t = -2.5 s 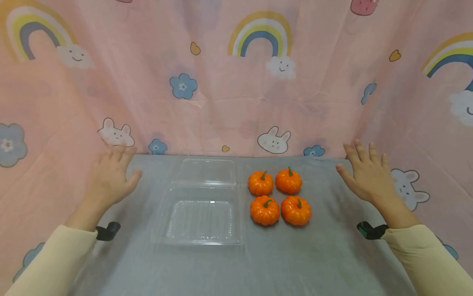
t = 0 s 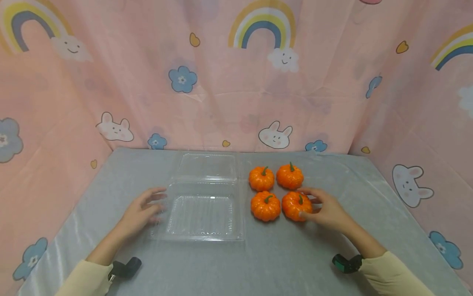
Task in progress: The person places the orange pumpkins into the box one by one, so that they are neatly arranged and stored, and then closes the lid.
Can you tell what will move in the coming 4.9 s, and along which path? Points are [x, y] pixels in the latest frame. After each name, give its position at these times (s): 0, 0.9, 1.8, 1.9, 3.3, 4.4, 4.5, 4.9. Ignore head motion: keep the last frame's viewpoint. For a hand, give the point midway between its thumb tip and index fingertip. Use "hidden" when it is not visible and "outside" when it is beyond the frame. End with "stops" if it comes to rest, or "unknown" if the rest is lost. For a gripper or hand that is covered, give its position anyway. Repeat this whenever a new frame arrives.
small orange pumpkin: [297, 206] [297, 207] [298, 203] [298, 203] [274, 186] [232, 189] [227, 189] [208, 200]
right hand: [304, 202] [303, 203] [305, 200] [306, 199] [281, 184] [239, 186] [234, 187] [215, 198]

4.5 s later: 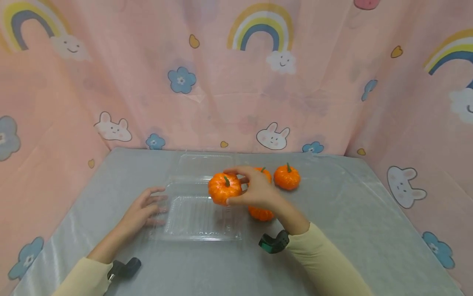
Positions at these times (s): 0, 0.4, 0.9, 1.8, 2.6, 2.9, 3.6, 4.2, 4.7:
small orange pumpkin: [225, 189] [206, 200] [192, 213] [175, 217] [177, 219] stops
right hand: [232, 187] [213, 198] [199, 210] [183, 214] [184, 216] [184, 216] [183, 210] [201, 203] [234, 189]

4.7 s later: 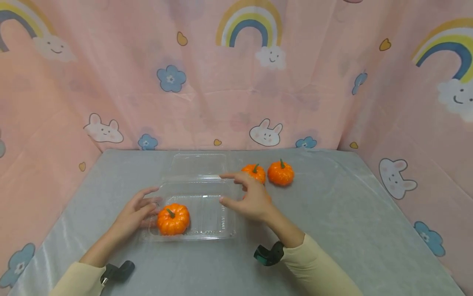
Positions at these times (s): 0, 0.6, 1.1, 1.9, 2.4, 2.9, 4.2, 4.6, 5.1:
small orange pumpkin: [257, 203] [257, 203] [257, 203] [257, 204] [257, 202] [255, 198] [221, 201] [210, 207] [205, 215]
right hand: [227, 187] [256, 184] [262, 192] [262, 197] [263, 196] [262, 192] [226, 195] [215, 203] [209, 211]

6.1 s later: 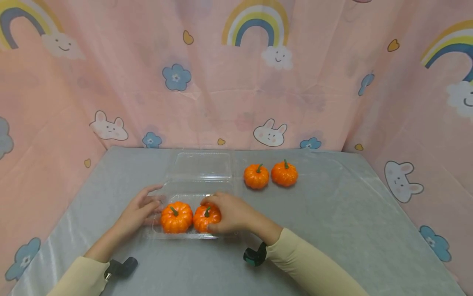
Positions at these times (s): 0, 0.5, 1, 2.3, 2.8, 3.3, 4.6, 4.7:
right hand: [212, 216] [212, 214] [214, 200] [267, 158] [285, 156] [291, 162] [294, 168] [294, 168]

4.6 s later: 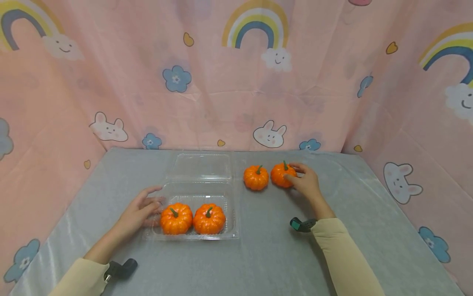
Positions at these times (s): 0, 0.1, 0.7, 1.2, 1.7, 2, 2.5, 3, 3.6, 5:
small orange pumpkin: [284, 175] [284, 175] [286, 169] [276, 161] [251, 157] [235, 158] [207, 165] [189, 178] [183, 187] [181, 190]
right hand: [294, 169] [294, 169] [297, 162] [287, 155] [261, 152] [244, 153] [215, 160] [196, 174] [189, 185] [188, 184]

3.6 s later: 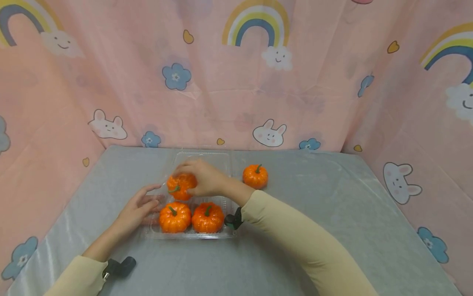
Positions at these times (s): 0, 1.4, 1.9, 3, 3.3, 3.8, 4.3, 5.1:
right hand: [188, 184] [187, 183] [188, 185] [188, 188] [189, 188] [198, 182] [217, 168] [251, 155]

